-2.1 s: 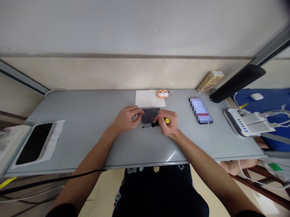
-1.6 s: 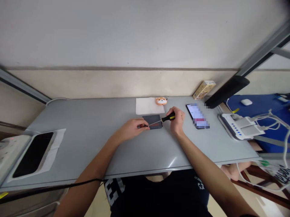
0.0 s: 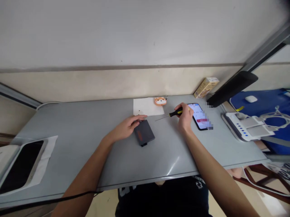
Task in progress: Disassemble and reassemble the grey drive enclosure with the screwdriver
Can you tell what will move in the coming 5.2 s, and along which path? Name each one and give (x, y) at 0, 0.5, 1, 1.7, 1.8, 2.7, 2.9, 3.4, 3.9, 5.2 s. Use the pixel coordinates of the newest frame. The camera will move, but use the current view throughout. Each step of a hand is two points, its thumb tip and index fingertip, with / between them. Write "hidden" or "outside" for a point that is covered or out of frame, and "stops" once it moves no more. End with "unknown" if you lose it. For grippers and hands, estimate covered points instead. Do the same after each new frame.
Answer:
black and yellow screwdriver: (173, 114) (167, 118) (162, 128) (167, 124) (169, 122) (167, 118) (168, 117) (167, 118) (169, 116) (173, 113)
tiny black case screw: hidden (151, 125) (150, 141) (152, 137) (153, 134) (152, 128) (151, 129) (151, 129) (147, 126) (139, 113)
left hand: (140, 122)/(147, 118) (139, 119)/(145, 121) (144, 122)/(147, 123) (150, 130)/(153, 129) (152, 132)/(153, 130) (151, 129)/(152, 129) (151, 130)/(151, 131) (150, 130)/(150, 133) (146, 125)/(147, 126) (139, 114)/(139, 113)
right hand: (182, 104)/(176, 110) (172, 108)/(168, 117) (163, 115)/(162, 126) (171, 110)/(168, 121) (174, 109)/(170, 119) (175, 106)/(170, 113) (176, 106)/(170, 113) (175, 106)/(170, 114) (178, 105)/(173, 112) (182, 102)/(177, 109)

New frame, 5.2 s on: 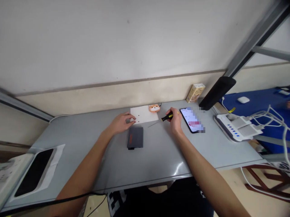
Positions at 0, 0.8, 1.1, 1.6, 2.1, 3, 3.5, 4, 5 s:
black and yellow screwdriver: (164, 119) (164, 119) (164, 118) (164, 119) (162, 120) (165, 118) (168, 125) (158, 126) (163, 125)
grey enclosure cover with orange lettering: (135, 137) (135, 137) (135, 137) (135, 137) (135, 137) (135, 137) (143, 135) (146, 133) (160, 129)
left hand: (135, 121)/(135, 120) (135, 117)/(136, 118) (133, 119)/(135, 119) (134, 119)/(134, 121) (136, 121)/(138, 120) (134, 126)/(136, 122) (138, 139)/(140, 128) (142, 142)/(142, 127) (140, 138)/(138, 131)
right hand: (171, 108)/(167, 114) (170, 109)/(167, 115) (171, 109)/(167, 115) (169, 109)/(166, 115) (168, 110)/(165, 116) (173, 108)/(169, 114) (170, 114)/(168, 124) (161, 120)/(160, 129) (165, 115)/(163, 125)

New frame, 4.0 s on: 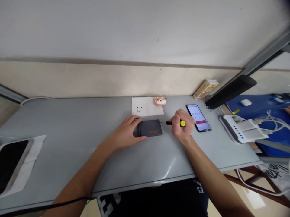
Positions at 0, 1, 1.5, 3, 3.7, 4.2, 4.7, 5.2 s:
black and yellow screwdriver: (171, 123) (175, 122) (173, 128) (173, 113) (176, 111) (185, 109) (170, 113) (162, 112)
grey enclosure cover with orange lettering: (150, 128) (169, 126) (166, 125) stops
green circuit board: hidden (151, 128) (151, 128) (151, 128) (151, 126) (159, 143) (159, 146) (159, 146)
small black circuit board screw: hidden hidden (158, 137) (154, 110) stops
left hand: (146, 138)/(146, 122) (143, 133)/(142, 125) (147, 136)/(148, 125) (156, 110)/(154, 110) (154, 132)/(153, 120) (164, 152)/(161, 135) (149, 130)/(147, 129) (133, 122)/(134, 124)
right hand: (175, 116)/(171, 126) (179, 111)/(175, 122) (175, 115)/(174, 127) (183, 104)/(176, 109) (190, 106)/(186, 109) (198, 104)/(196, 108) (184, 107)/(179, 110) (174, 104)/(169, 110)

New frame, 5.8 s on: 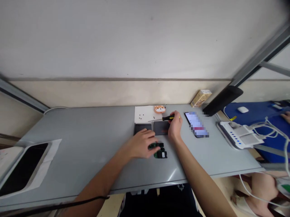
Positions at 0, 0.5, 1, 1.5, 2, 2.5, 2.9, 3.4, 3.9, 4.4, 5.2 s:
black and yellow screwdriver: (165, 118) (165, 118) (166, 119) (169, 117) (168, 119) (168, 119) (168, 119) (166, 119) (167, 123) (164, 128) (180, 123)
left hand: (158, 146)/(157, 143) (153, 135)/(153, 136) (136, 124)/(128, 131) (135, 123)/(131, 129) (134, 121)/(137, 122) (136, 123)/(135, 126) (136, 124)/(135, 127) (136, 124)/(134, 126) (137, 126)/(130, 130) stops
right hand: (176, 112)/(171, 115) (176, 112)/(171, 115) (178, 113)/(173, 116) (180, 113)/(177, 116) (180, 113)/(177, 116) (180, 113)/(177, 116) (179, 112)/(176, 116) (177, 112)/(173, 116) (180, 115)/(175, 121) (174, 117)/(171, 124) (184, 113)/(185, 121)

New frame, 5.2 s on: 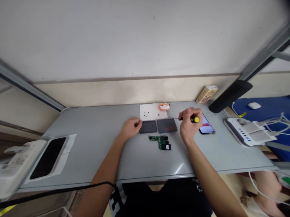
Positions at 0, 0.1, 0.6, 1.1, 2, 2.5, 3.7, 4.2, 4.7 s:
black and yellow screwdriver: (184, 118) (178, 120) (174, 120) (178, 147) (165, 124) (165, 125) (171, 111) (174, 111) (169, 116)
green circuit board: (162, 142) (162, 142) (162, 142) (161, 141) (150, 124) (151, 125) (152, 128) stops
small black circuit board screw: (159, 115) (159, 115) (159, 115) (159, 115) hidden hidden (159, 114) (156, 115) (152, 123)
left hand: (142, 121)/(136, 127) (142, 121)/(136, 127) (142, 120)/(137, 128) (140, 119)/(139, 125) (139, 125)/(141, 123) (139, 126)/(141, 125) (153, 132)/(155, 123) (154, 132)/(153, 127) (152, 127)/(151, 124)
right hand: (188, 109)/(188, 116) (173, 113)/(178, 120) (163, 121)/(167, 119) (163, 154)/(163, 144) (153, 130)/(153, 125) (154, 130)/(152, 123) (178, 102)/(172, 110) (187, 101)/(179, 109) (179, 105)/(172, 113)

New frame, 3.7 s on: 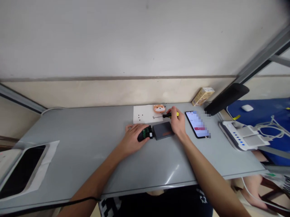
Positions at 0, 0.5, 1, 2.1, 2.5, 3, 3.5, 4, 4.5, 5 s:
black and yellow screwdriver: (166, 115) (170, 116) (164, 121) (161, 123) (161, 124) (160, 125) (160, 127) (158, 127) (152, 125) (154, 118)
small black circuit board screw: (154, 118) (150, 119) (146, 128) (144, 129) (145, 132) (146, 131) hidden hidden hidden hidden
left hand: (147, 137)/(149, 127) (148, 138)/(148, 131) (146, 132)/(146, 128) (143, 130)/(143, 130) (144, 132)/(145, 132) (144, 132)/(145, 132) (148, 139)/(148, 127) (147, 138)/(147, 131) (148, 137)/(149, 133) (147, 137)/(149, 133)
right hand: (174, 106)/(167, 114) (184, 106)/(175, 113) (175, 109)/(168, 118) (170, 111)/(163, 120) (169, 111)/(163, 121) (168, 112)/(162, 122) (165, 115)/(161, 124) (162, 114)/(159, 124) (150, 113)/(151, 122) (161, 106)/(152, 109)

